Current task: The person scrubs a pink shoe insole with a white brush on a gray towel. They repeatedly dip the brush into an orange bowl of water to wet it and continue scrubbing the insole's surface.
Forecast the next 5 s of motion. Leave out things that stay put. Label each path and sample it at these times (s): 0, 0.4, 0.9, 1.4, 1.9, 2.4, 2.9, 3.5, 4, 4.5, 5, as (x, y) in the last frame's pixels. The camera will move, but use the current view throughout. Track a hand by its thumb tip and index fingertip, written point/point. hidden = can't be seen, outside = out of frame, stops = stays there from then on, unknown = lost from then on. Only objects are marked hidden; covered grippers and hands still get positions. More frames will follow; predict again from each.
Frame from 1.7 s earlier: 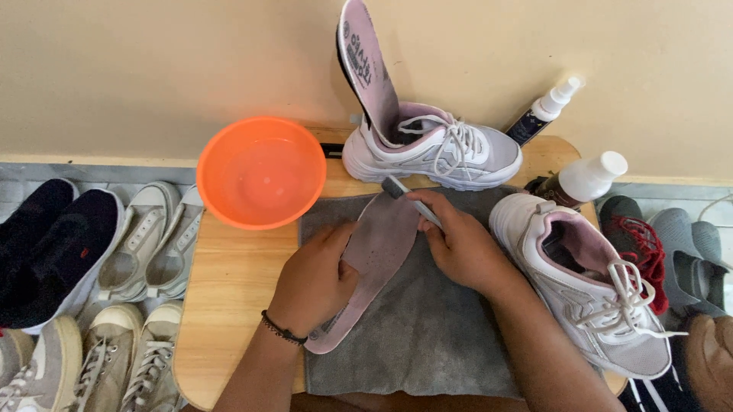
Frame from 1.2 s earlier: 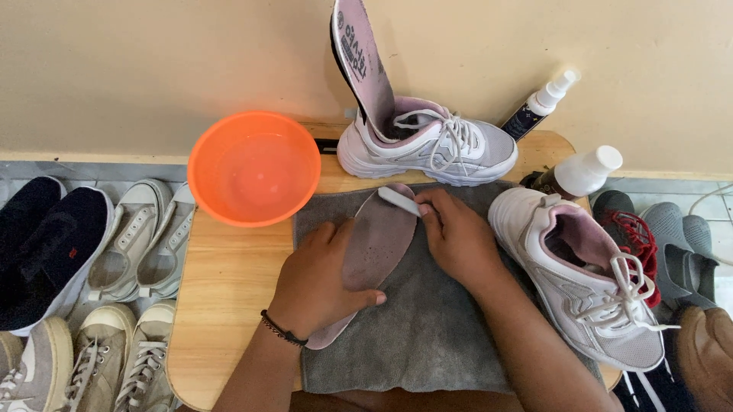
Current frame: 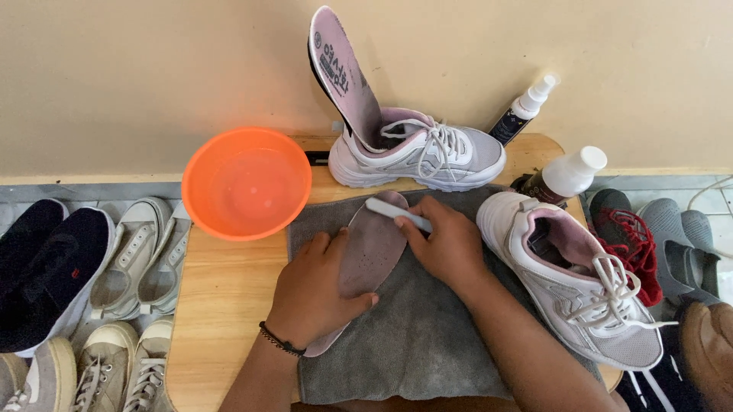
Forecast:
pink shoe insole: (356, 270) (338, 242) (340, 238) (340, 239) (341, 240) (342, 236) (346, 253) (301, 237) (341, 268) (344, 260) (368, 283)
white brush: (401, 214) (396, 230) (381, 237) (394, 225) (387, 241) (396, 248) (425, 232) (411, 238) (413, 225) (423, 217) (462, 236)
left hand: (371, 298)/(343, 231) (342, 278)/(333, 213) (345, 274)/(341, 216) (346, 273)/(340, 218) (349, 274)/(347, 226) (355, 268)/(358, 242) (331, 248)/(333, 236) (318, 255)/(311, 232) (416, 323)/(437, 350) (351, 308)/(336, 267) (379, 302)/(356, 270)
right hand: (402, 225)/(413, 219) (405, 217)/(413, 225) (388, 225)/(397, 229) (400, 215)/(412, 220) (396, 224)/(407, 234) (413, 219)/(424, 237) (444, 220)/(425, 222) (392, 231)/(402, 197) (410, 234)/(398, 213) (416, 227)/(409, 203) (435, 200)/(446, 222)

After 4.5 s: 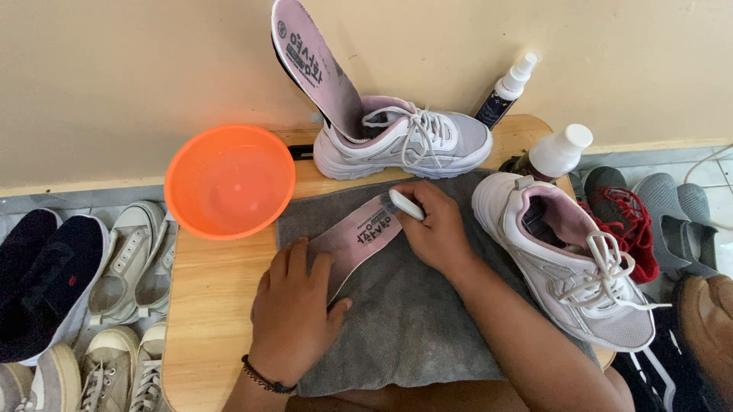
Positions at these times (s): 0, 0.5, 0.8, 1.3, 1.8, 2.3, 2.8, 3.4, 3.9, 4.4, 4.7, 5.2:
pink shoe insole: (332, 254) (356, 276) (360, 286) (362, 276) (363, 276) (362, 282) stops
white brush: (409, 206) (445, 223) (287, 194) (265, 177) (295, 174) (392, 211) (388, 227) (394, 211) (393, 217) (381, 227) (382, 224) (375, 224)
left hand: (342, 302)/(324, 261) (368, 294)/(344, 263) (383, 298)/(356, 238) (382, 297)/(353, 235) (380, 294)/(349, 237) (378, 277)/(338, 239) (372, 277)/(339, 231) (367, 273)/(339, 234) (366, 273)/(339, 236) (370, 274)/(337, 239) (368, 272)/(334, 248) (368, 272)/(331, 249)
right hand: (402, 217)/(394, 193) (415, 188)/(429, 210) (306, 208)/(312, 188) (274, 181)/(285, 167) (311, 184)/(316, 172) (402, 227)/(403, 207) (403, 227)/(408, 224) (412, 190)/(418, 194) (405, 195)/(418, 207) (388, 203)/(408, 217) (378, 211)/(402, 211) (378, 233)/(387, 222)

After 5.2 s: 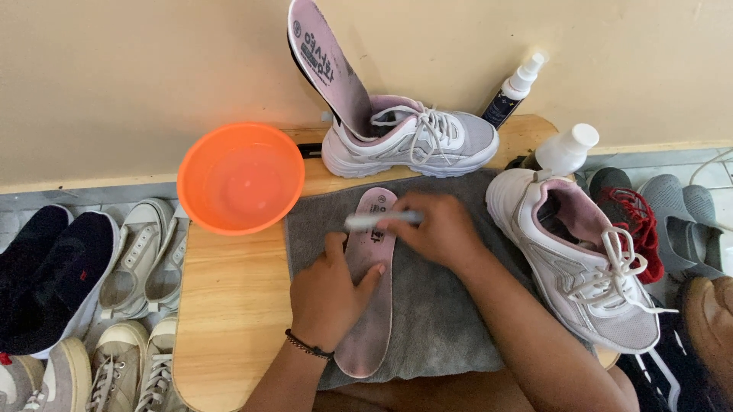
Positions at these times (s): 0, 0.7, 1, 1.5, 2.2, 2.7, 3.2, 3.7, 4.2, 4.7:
white brush: (384, 220) (384, 218) (389, 212) (382, 236) (385, 238) (392, 199) (387, 227) (395, 210) stops
right hand: (387, 228)/(395, 218) (385, 224)/(406, 219) (391, 218)/(412, 214) (387, 245)/(400, 233) (390, 248)/(403, 238) (393, 203)/(417, 204) (389, 236)/(411, 227) (397, 215)/(420, 212) (400, 216)/(422, 202) (400, 222)/(426, 213)

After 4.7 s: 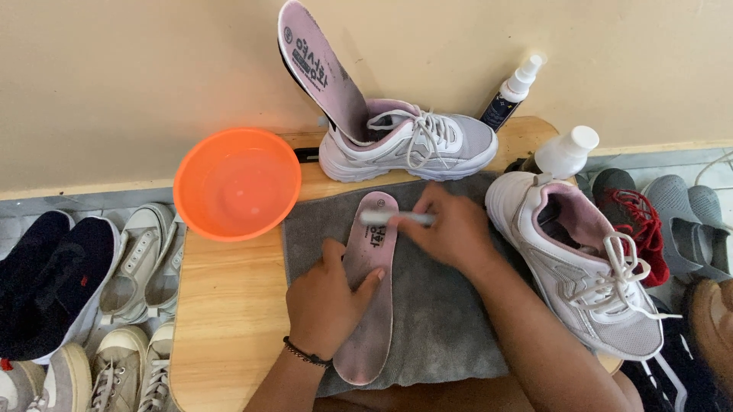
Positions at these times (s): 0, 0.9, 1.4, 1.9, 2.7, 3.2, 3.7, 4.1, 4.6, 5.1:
pink shoe insole: (368, 287) (353, 283) stops
white brush: (397, 217) (402, 203) (274, 183) (301, 174) (400, 219) (398, 224) (392, 244) (395, 217) (390, 245) (400, 216)
left hand: (377, 271)/(339, 257) (351, 265)/(328, 260) (352, 264)/(326, 266) (351, 264)/(328, 267) (363, 269)/(327, 221) (363, 269)/(326, 223) (361, 271)/(326, 225) (385, 289)/(329, 224) (383, 298)/(336, 225) (386, 297)/(337, 226)
right hand: (398, 227)/(424, 218) (406, 206)/(422, 202) (290, 181)/(295, 164) (314, 177)/(334, 178) (401, 215)/(428, 219) (399, 224)/(429, 228) (396, 230)/(421, 241) (401, 213)/(416, 212) (397, 223)/(410, 232) (408, 195)/(427, 208)

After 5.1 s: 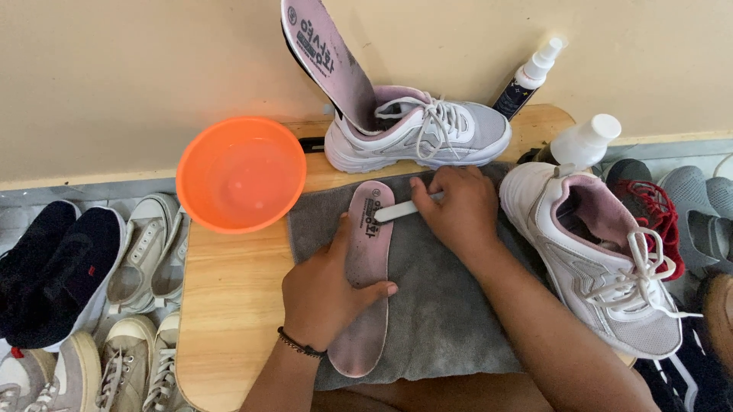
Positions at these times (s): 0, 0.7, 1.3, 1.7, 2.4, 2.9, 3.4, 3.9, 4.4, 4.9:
white brush: (408, 207) (408, 206) (403, 218) (402, 220) (399, 228) (400, 218) (402, 224) (402, 213) (404, 244) (405, 215)
left hand: (393, 290)/(343, 216) (392, 289)/(342, 217) (395, 293)/(343, 215) (399, 315)/(345, 215) (398, 314)/(343, 216) (399, 313)/(346, 215) (400, 314)/(343, 217) (399, 292)/(345, 217) (395, 284)/(343, 220) (395, 284)/(344, 217)
right hand: (417, 186)/(436, 199) (416, 184)/(435, 197) (410, 198)/(426, 209) (412, 197)/(430, 208) (406, 204)/(426, 214) (412, 196)/(429, 207) (413, 199)/(431, 209) (401, 219)/(422, 209) (395, 260)/(418, 233) (395, 220)/(433, 215)

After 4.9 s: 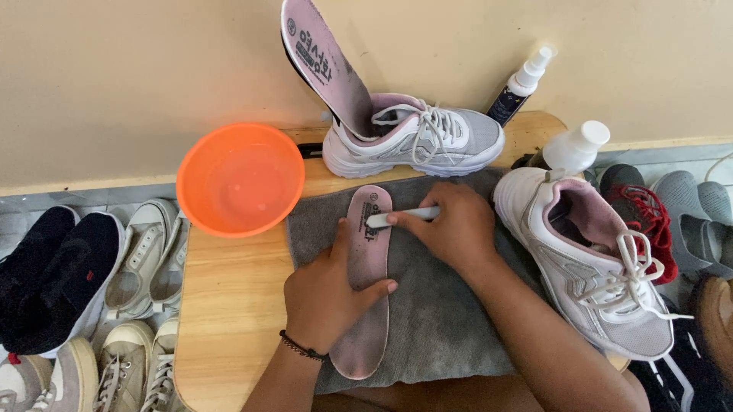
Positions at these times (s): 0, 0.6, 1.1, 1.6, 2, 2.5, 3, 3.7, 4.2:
white brush: (402, 216) (403, 211) (397, 237) (404, 214) (401, 216) (390, 226) (403, 220) (403, 212) (395, 234)
right hand: (392, 222)/(430, 217) (394, 215)/(433, 213) (391, 246)/(423, 236) (397, 219)/(435, 221) (396, 220)/(429, 224) (386, 233)/(415, 225) (398, 226)/(433, 227) (398, 215)/(434, 221) (388, 241)/(423, 239)

